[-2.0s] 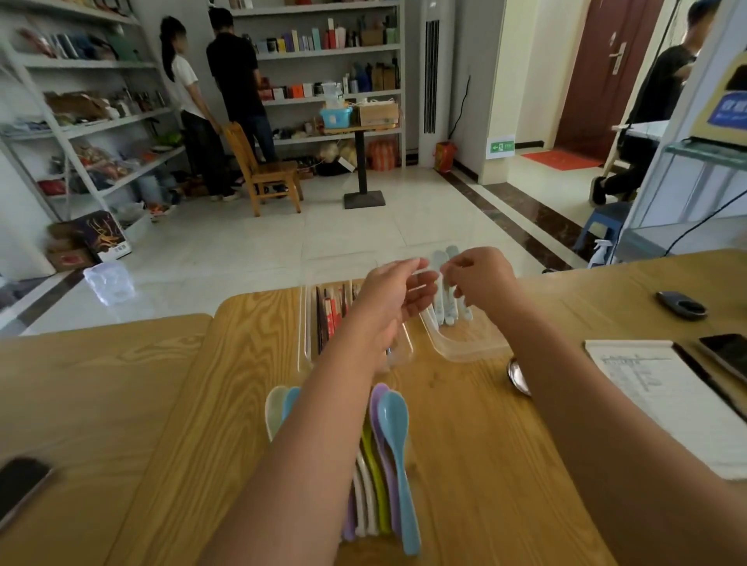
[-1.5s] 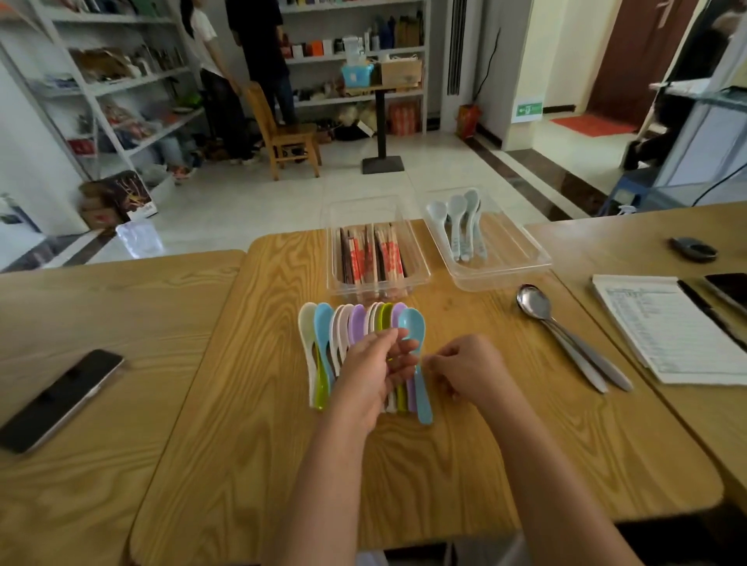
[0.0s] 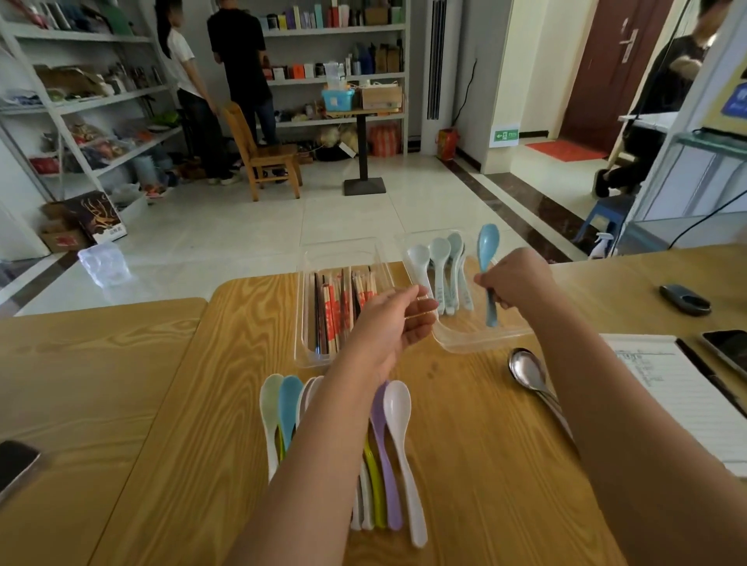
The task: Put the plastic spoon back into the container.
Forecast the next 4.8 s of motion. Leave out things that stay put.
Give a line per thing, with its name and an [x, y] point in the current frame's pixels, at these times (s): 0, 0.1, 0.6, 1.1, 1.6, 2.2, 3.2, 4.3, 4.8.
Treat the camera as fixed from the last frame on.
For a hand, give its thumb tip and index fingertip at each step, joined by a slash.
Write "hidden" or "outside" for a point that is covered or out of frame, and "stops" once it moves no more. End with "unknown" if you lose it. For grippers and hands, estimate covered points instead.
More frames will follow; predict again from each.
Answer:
blue plastic spoon: [489, 274] [487, 275] [476, 289] [490, 316] stops
white plastic spoon: [404, 457] [404, 457] [404, 457] [404, 457] [404, 457] [408, 457] [486, 282] hidden [486, 304]
left hand: [415, 292]/[430, 295] [421, 278]/[434, 283] [438, 275]/[450, 279] [428, 276]/[444, 281] [375, 434]/[400, 439] [356, 432]/[382, 436] [446, 258]/[457, 262] [396, 275]/[414, 278] [336, 433]/[359, 432]
right hand: [477, 278]/[490, 289] [481, 279]/[495, 281] [483, 301]/[484, 297] [486, 270]/[485, 278] [420, 456]/[426, 470] [407, 449]/[423, 455] [487, 283]/[493, 274] [446, 285]/[446, 295] [391, 445]/[393, 459]

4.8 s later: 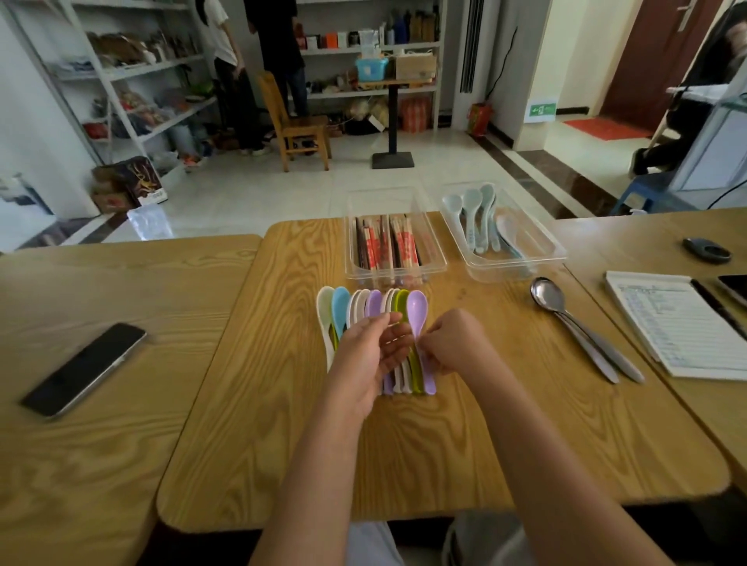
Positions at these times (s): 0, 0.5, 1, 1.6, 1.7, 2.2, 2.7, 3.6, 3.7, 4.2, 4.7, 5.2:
purple plastic spoon: [421, 342] [421, 342] [471, 355] [525, 210] [521, 213] [509, 231] [502, 240] stops
green plastic spoon: [410, 350] [410, 350] [410, 350] [410, 350] [410, 350] [410, 350] [410, 350] [410, 350] [408, 340] [464, 339] [503, 213] [481, 242]
left hand: [386, 315]/[404, 316] [383, 312]/[400, 314] [427, 295]/[445, 299] [486, 201]/[496, 204] [485, 198]/[495, 201] [479, 202]/[488, 208] [477, 204]/[487, 208] [363, 308]/[383, 314] [364, 308]/[385, 312] [406, 297]/[425, 302] [452, 205]/[468, 209] [447, 212]/[462, 217]
right hand: [427, 339]/[427, 352] [430, 333]/[434, 346] [470, 337]/[475, 337] [535, 238]/[539, 227] [533, 230]/[536, 222] [521, 243]/[518, 236] [528, 219]/[525, 223] [414, 337]/[420, 346] [417, 337]/[425, 339] [473, 335]/[477, 336] [509, 223]/[513, 226] [486, 245]/[490, 241]

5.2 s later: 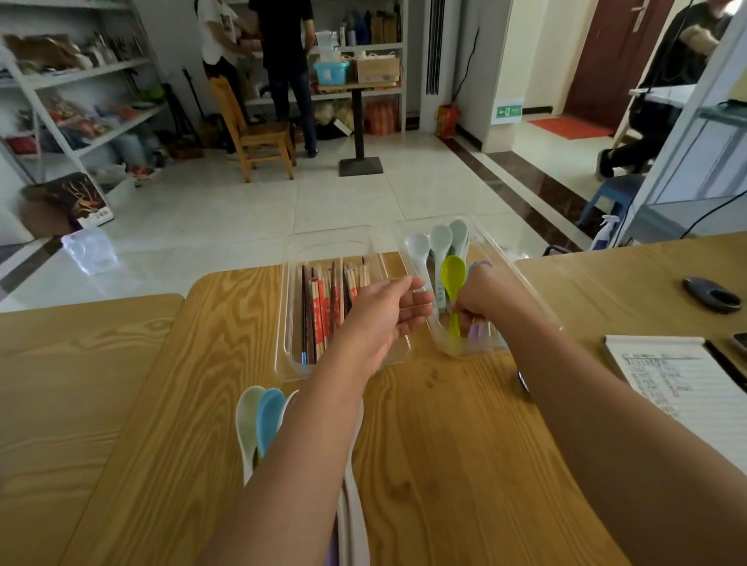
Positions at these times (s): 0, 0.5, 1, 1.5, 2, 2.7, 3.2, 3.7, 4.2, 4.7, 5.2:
white plastic spoon: [351, 478] [351, 478] [351, 478] [350, 476] [375, 474] [494, 277] [484, 300] [482, 316] stops
white plastic spoon: [343, 502] [343, 502] [343, 502] [343, 502] [343, 502] [343, 502] [343, 502] [343, 502] [343, 502] [336, 483] [367, 486]
left hand: [406, 282]/[426, 287] [399, 280]/[420, 286] [269, 430]/[305, 434] [264, 463]/[300, 461] [294, 459]/[328, 461] [410, 276]/[433, 284] [421, 276]/[439, 283] [427, 273]/[447, 281] [269, 427]/[306, 436] [258, 462]/[294, 467] [294, 450]/[325, 459]
right hand: [460, 305]/[464, 304] [438, 286]/[441, 297] [360, 439]/[358, 454] [353, 468]/[368, 476] [387, 466]/[398, 477] [488, 274]/[500, 284] [490, 304]/[491, 298] [475, 273]/[481, 283] [366, 432]/[368, 451] [336, 460]/[355, 475] [385, 465]/[389, 480]

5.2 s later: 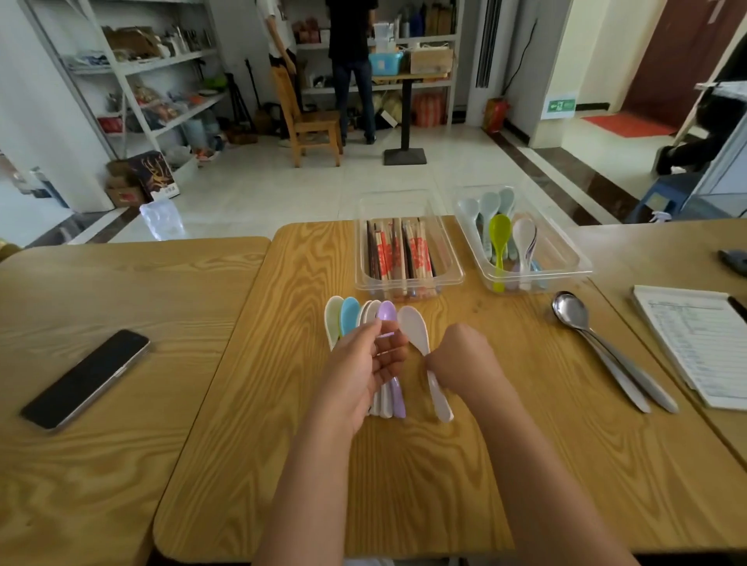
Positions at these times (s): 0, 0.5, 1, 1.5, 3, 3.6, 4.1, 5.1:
white plastic spoon: [426, 362] [515, 212] [489, 244] [494, 248] stops
purple plastic spoon: [392, 364] [392, 364] [392, 364] [392, 364] [389, 359] [408, 343] [539, 214] [525, 245]
left hand: [379, 320]/[401, 328] [460, 210]/[480, 218] [464, 214]/[481, 223] [459, 218]/[476, 227] [343, 330]/[367, 336] [360, 320]/[384, 326] [474, 205]/[495, 214] [481, 213]/[498, 222]
right hand: [438, 358]/[442, 363] [506, 220]/[517, 232] [484, 248]/[498, 256] [491, 250]/[511, 244] [395, 353]/[402, 363] [406, 347]/[415, 365] [535, 221]/[540, 230] [529, 220]/[532, 236]

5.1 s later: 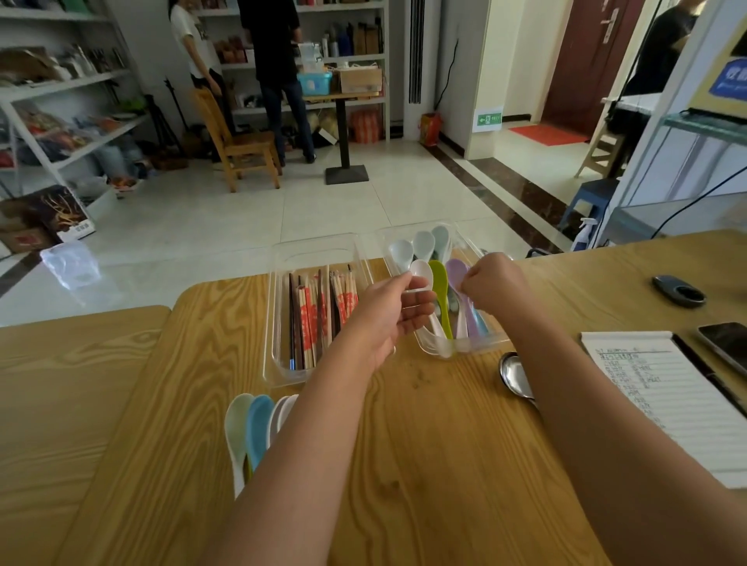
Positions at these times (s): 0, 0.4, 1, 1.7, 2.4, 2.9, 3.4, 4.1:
white plastic spoon: [292, 523] [292, 523] [292, 523] [313, 510] [478, 330] [464, 285] [464, 297] [464, 297]
left hand: [408, 277]/[429, 286] [352, 280]/[383, 290] [228, 470]/[258, 476] [246, 469]/[275, 477] [399, 324]/[421, 332] [414, 259]/[430, 262] [415, 278]/[430, 282] [326, 362]/[355, 366]
right hand: [465, 271]/[470, 288] [397, 288]/[388, 292] [316, 458]/[328, 473] [336, 458]/[334, 476] [475, 329]/[489, 344] [470, 285]/[477, 291] [472, 298]/[477, 296] [396, 362]/[395, 374]

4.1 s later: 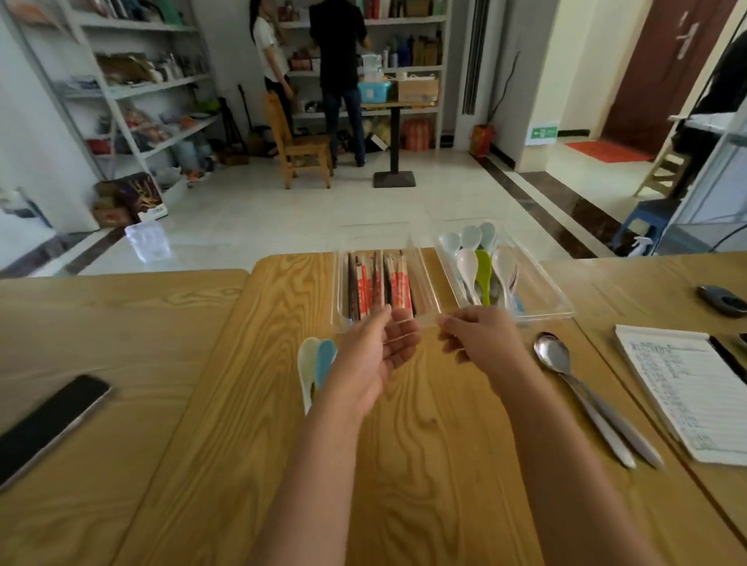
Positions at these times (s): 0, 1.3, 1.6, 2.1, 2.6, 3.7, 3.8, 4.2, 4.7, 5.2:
white plastic spoon: hidden [382, 405] [446, 410] [543, 282] [506, 281] stops
white spoon with black handle: [341, 393] [341, 393] [341, 393] [341, 393] [341, 393] [341, 393] [341, 393] [341, 393] [345, 399] [438, 408]
left hand: [389, 309]/[412, 316] [309, 387]/[336, 391] [377, 372]/[403, 381] [468, 270]/[495, 285] [471, 249]/[487, 260] [381, 267]/[410, 280] [338, 301]/[371, 310] [279, 381]/[313, 385] [282, 384]/[314, 388] [366, 377]/[395, 387]
right hand: [444, 321]/[441, 331] [389, 409]/[396, 409] [450, 409]/[460, 416] [535, 284]/[543, 295] [510, 285]/[516, 288] [434, 290]/[431, 302] [402, 305]/[402, 321] [350, 390]/[362, 403] [345, 407]/[353, 401] [442, 404]/[449, 412]

